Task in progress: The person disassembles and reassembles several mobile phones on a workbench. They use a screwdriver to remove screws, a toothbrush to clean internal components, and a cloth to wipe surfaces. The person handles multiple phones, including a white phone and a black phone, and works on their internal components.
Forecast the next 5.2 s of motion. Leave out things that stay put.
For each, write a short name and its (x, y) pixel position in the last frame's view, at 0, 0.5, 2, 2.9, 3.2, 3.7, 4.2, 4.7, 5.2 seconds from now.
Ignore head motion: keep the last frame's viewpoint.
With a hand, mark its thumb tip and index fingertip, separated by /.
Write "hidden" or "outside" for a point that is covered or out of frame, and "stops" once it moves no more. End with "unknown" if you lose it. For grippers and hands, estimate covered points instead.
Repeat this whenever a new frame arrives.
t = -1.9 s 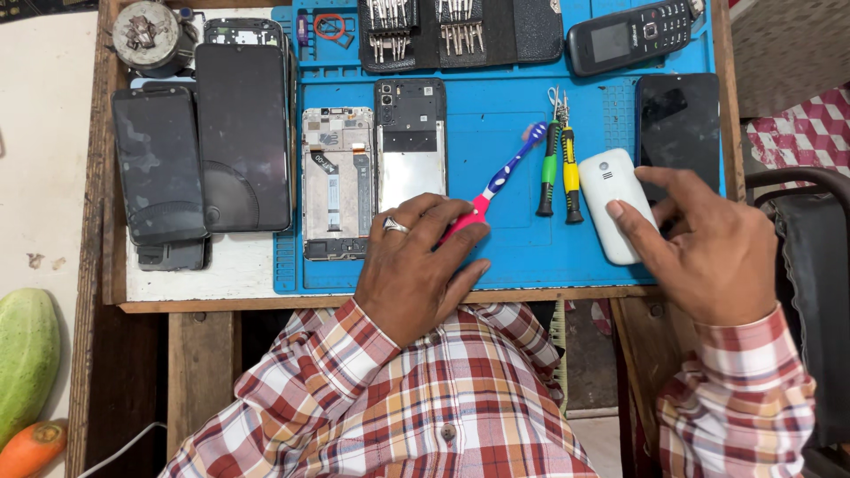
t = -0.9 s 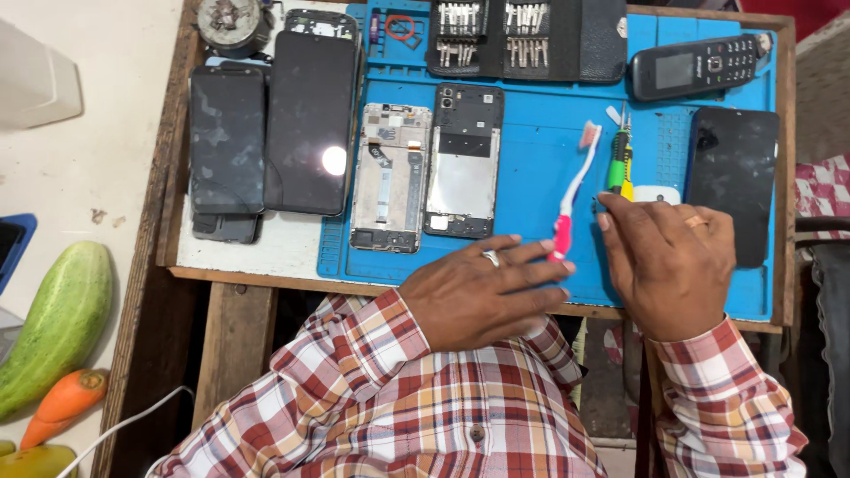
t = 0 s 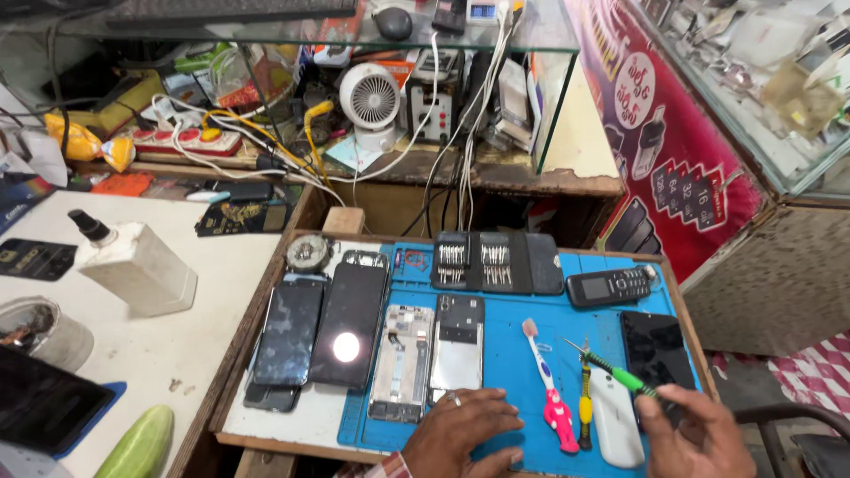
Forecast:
pink and blue toothbrush: (549, 385) (545, 314) (546, 303) (546, 303) (540, 288) (582, 275) (571, 279) (553, 293) (553, 293)
green and black screwdriver: (624, 377) (655, 300) (527, 391) (499, 352) (491, 340) (502, 335) (514, 329) (459, 383) (479, 367)
opened black phone with silver plate: (458, 348) (458, 348) (458, 348) (458, 348) (458, 348) (458, 348) (458, 348) (458, 348) (466, 297)
left hand: (516, 458)/(514, 430) (550, 343)/(541, 311) (381, 314)/(367, 285) (381, 344)/(368, 331) (410, 369)/(402, 345) (435, 374)/(436, 352) (442, 383)/(439, 355) (426, 363)/(432, 324) (464, 362)/(444, 311)
right hand: (648, 397)/(667, 389) (675, 326)/(692, 322) (530, 394)/(528, 362) (469, 361)/(462, 337) (502, 341)/(508, 326) (521, 326)/(533, 301) (518, 322)/(526, 305) (477, 389)/(464, 356) (483, 374)/(481, 334)

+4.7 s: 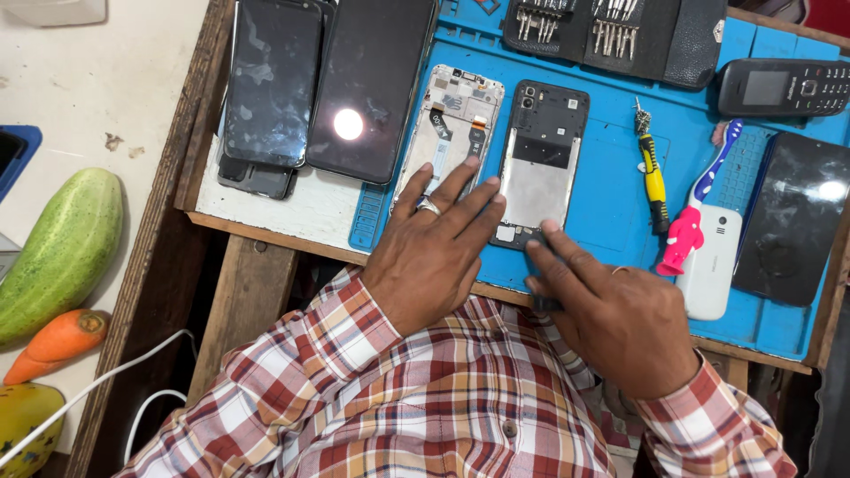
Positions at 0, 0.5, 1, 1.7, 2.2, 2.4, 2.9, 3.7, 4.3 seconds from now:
green and black screwdriver: (545, 303) (580, 290) (736, 253) (623, 150) (598, 140) (594, 139) (604, 122) (770, 203) (703, 218)
opened black phone with silver plate: (541, 166) (549, 173) (536, 200) stops
left hand: (480, 249)/(498, 202) (532, 259)/(516, 186) (510, 299)/(501, 233) stops
right hand: (539, 292)/(533, 252) (553, 278)/(563, 230) (689, 233)/(745, 168) (659, 143)/(712, 74) (635, 127)/(691, 103) (633, 122)/(690, 101) (643, 133)/(689, 88) (778, 225)/(813, 227) (677, 275)/(692, 224)

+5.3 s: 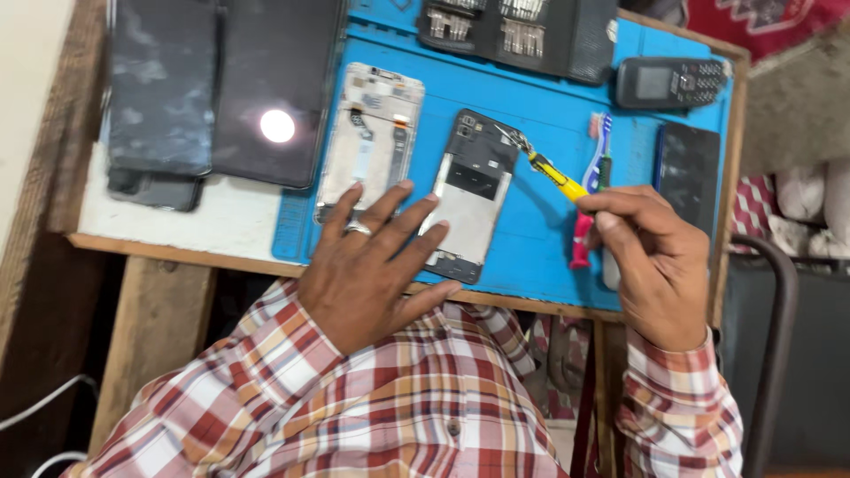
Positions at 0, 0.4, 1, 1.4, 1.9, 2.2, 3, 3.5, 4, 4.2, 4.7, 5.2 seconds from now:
yellow and black screwdriver: (570, 187) (609, 140) (544, 131) (539, 129) (538, 130) (537, 131) (531, 126) (547, 121) (555, 123) (546, 126) stops
right hand: (594, 225)/(585, 199) (622, 142)/(634, 127) (565, 131)/(614, 102) (555, 130)/(605, 102) (556, 127)/(603, 103) (559, 128)/(604, 105) (515, 149)/(588, 100) (521, 137)/(595, 84) (521, 138)/(598, 84) (519, 142)/(580, 88) (511, 144)/(598, 82) (505, 146)/(594, 87)

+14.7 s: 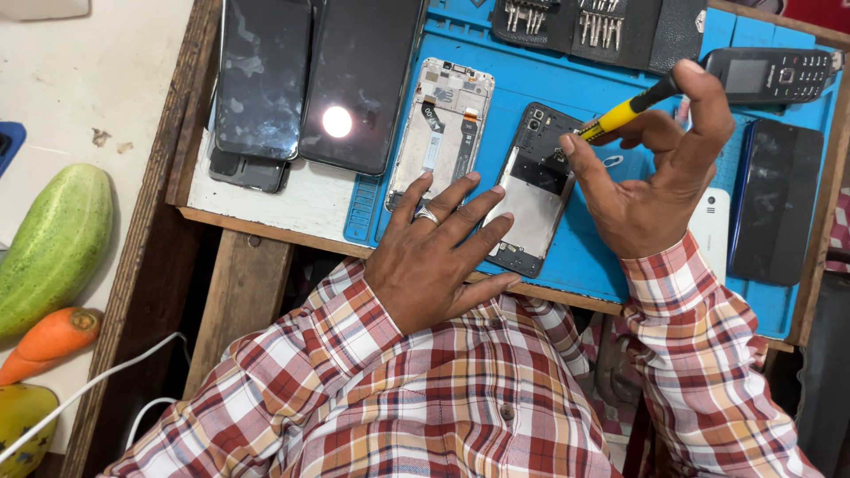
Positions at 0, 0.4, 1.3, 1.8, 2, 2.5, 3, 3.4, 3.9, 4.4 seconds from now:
yellow and black screwdriver: (616, 116) (606, 116) (612, 107) (609, 112) (613, 112) (641, 101) (618, 123) (602, 132) (641, 121) (620, 157)
left hand: (514, 286)/(505, 224) (512, 286)/(502, 224) (512, 284)/(504, 220) (513, 285)/(504, 220) (513, 283)/(504, 221) (514, 285)/(504, 223) (534, 214)/(522, 200) (550, 211)/(519, 207) (519, 260)/(506, 191) (499, 255)/(497, 195)
right hand: (575, 141)/(682, 86) (570, 146)/(669, 84) (573, 142)/(674, 71) (568, 144)/(670, 77) (575, 140)/(679, 75) (596, 135)/(720, 65) (587, 149)/(692, 65) (574, 160)/(667, 74) (616, 137)/(672, 46) (573, 217)/(591, 170)

